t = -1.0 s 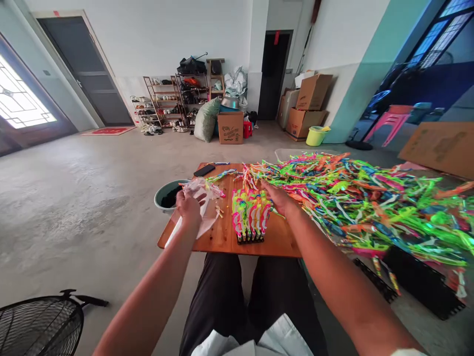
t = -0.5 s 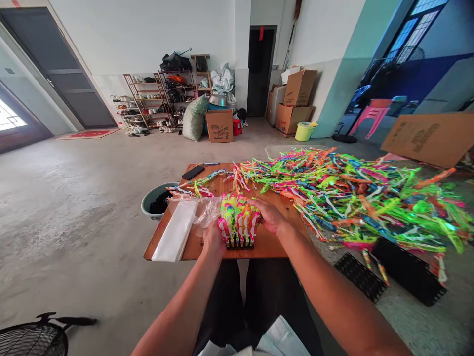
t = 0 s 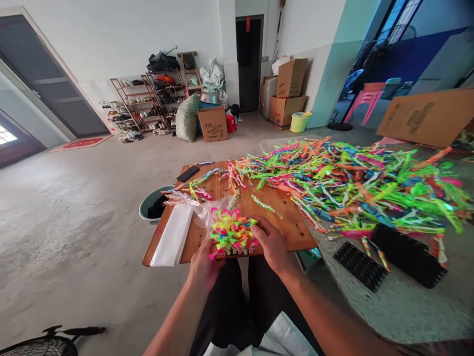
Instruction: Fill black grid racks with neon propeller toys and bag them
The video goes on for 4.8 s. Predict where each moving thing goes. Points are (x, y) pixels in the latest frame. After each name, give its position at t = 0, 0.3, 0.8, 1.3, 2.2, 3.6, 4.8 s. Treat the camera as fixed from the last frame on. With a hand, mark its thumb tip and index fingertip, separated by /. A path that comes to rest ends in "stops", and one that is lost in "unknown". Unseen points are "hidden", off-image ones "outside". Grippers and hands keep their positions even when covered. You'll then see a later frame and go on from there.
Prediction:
black rack filled with neon toys: (233, 233) (231, 257) (235, 251) (249, 262) (253, 278) (240, 288) (240, 263)
clear plastic bag: (207, 209) (207, 209) (207, 209) (207, 209) (207, 209) (220, 207) (219, 224)
left hand: (217, 236)/(218, 233) (218, 257)/(218, 252) (218, 245)/(218, 241) (221, 247)/(223, 243) (216, 238)/(218, 237) (255, 250)/(253, 246) (225, 290)/(232, 269)
right hand: (252, 227)/(246, 220) (254, 256)/(249, 241) (264, 256)/(252, 237) (273, 243)/(260, 240) (267, 267)/(255, 260) (250, 282)/(242, 253) (250, 260)/(241, 245)

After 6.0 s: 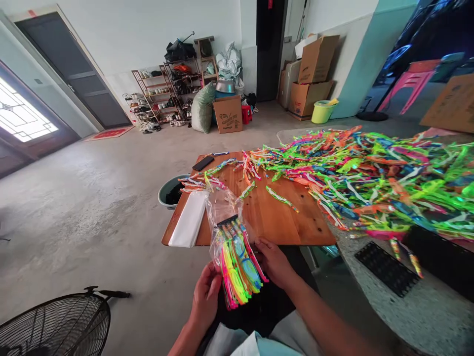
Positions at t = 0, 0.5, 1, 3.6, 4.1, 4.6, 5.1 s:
black rack filled with neon toys: (238, 261) (228, 225) (239, 218) hidden hidden hidden hidden
clear plastic bag: (228, 227) (244, 235) (246, 224) hidden hidden hidden hidden
black grid rack: (387, 268) (387, 268) (387, 268) (387, 268) (387, 268) (387, 268) (353, 257)
left hand: (220, 272)/(223, 271) (211, 238)/(215, 236) (215, 213)/(210, 220) unknown
right hand: (255, 240)/(250, 246) (244, 207)/(243, 214) (257, 189)/(264, 196) unknown

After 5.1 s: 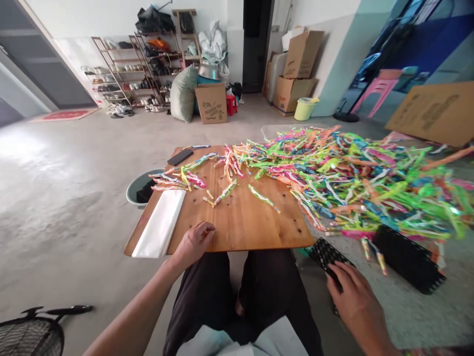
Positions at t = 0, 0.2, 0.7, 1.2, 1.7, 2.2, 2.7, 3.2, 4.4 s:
black grid rack: (330, 260) (337, 256) (237, 232) (235, 229) (236, 234) stops
green propeller toy: (263, 198) (263, 198) (263, 198) (263, 198) (256, 191) (258, 195) (250, 191) (246, 196) (238, 201)
green propeller toy: (225, 192) (225, 192) (225, 192) (225, 192) (229, 193) (224, 193) (229, 191) (235, 200) (230, 203)
left hand: (213, 232)/(214, 232) (206, 233)/(207, 233) (237, 251)/(236, 228) (234, 236)/(231, 223) (217, 200)/(217, 203) (233, 213)/(232, 216) (234, 214)/(232, 215) (236, 218)/(235, 218) (215, 188)/(214, 190)
right hand: (331, 280)/(328, 267) (343, 270)/(343, 258) (246, 226)/(245, 227) (268, 205)/(272, 203) (263, 212)/(266, 216) (244, 214)/(246, 218) (240, 215)/(244, 217) (239, 215)/(242, 217) (250, 190)/(250, 188)

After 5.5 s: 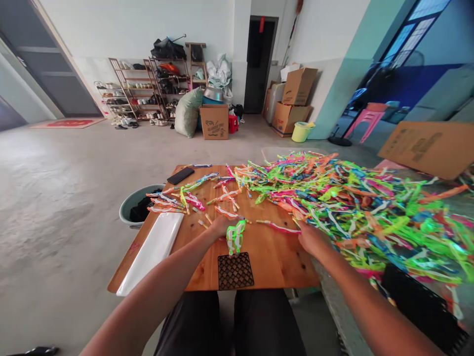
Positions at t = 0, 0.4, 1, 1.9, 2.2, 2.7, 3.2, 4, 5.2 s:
orange propeller toy: (226, 200) (227, 198) (200, 237) (216, 235) (216, 235) (229, 241) stops
pink propeller toy: (280, 227) (290, 231) (276, 227) (261, 240) (255, 239) (239, 244) (238, 245) (238, 242) (233, 247)
orange propeller toy: hidden hidden (221, 199) (221, 199) (221, 199) (221, 199) (221, 199) (221, 199) (210, 209)
orange propeller toy: hidden hidden (230, 199) (230, 199) (230, 199) (230, 199) (230, 199) (230, 199) (265, 213)
right hand: (300, 233)/(296, 225) (264, 225)/(265, 224) (280, 247)/(280, 242) (241, 260)/(241, 258) (240, 261)/(239, 261) (239, 260)/(238, 259) (239, 261)/(239, 261) (239, 263)/(237, 262) (261, 239)/(261, 243)

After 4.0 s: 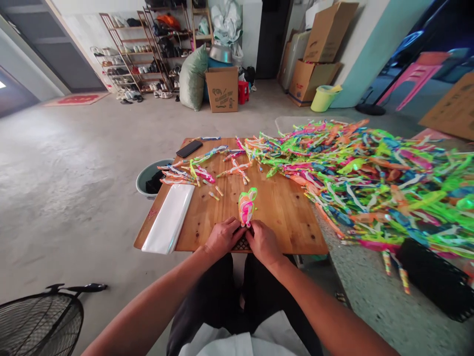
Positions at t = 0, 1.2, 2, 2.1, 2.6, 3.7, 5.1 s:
black grid rack: (242, 240) (242, 240) (242, 240) (242, 240) (242, 240) (248, 248) (255, 250)
orange propeller toy: (230, 171) (219, 181) (216, 211) (222, 211) (232, 212) (249, 226) (249, 226)
orange propeller toy: (241, 171) (276, 185) (268, 222) (263, 221) (260, 220) (257, 236) (264, 231)
left hand: (244, 232)/(241, 235) (219, 206)/(218, 210) (233, 233)/(233, 232) (236, 234)/(236, 232) (240, 234)/(240, 231) (234, 241)/(236, 238) (233, 249)/(231, 245)
right hand: (248, 232)/(246, 231) (271, 210)/(271, 215) (247, 236)/(247, 238) (246, 236)/(247, 236) (246, 236)/(246, 235) (260, 231)/(258, 234) (288, 222)/(293, 213)

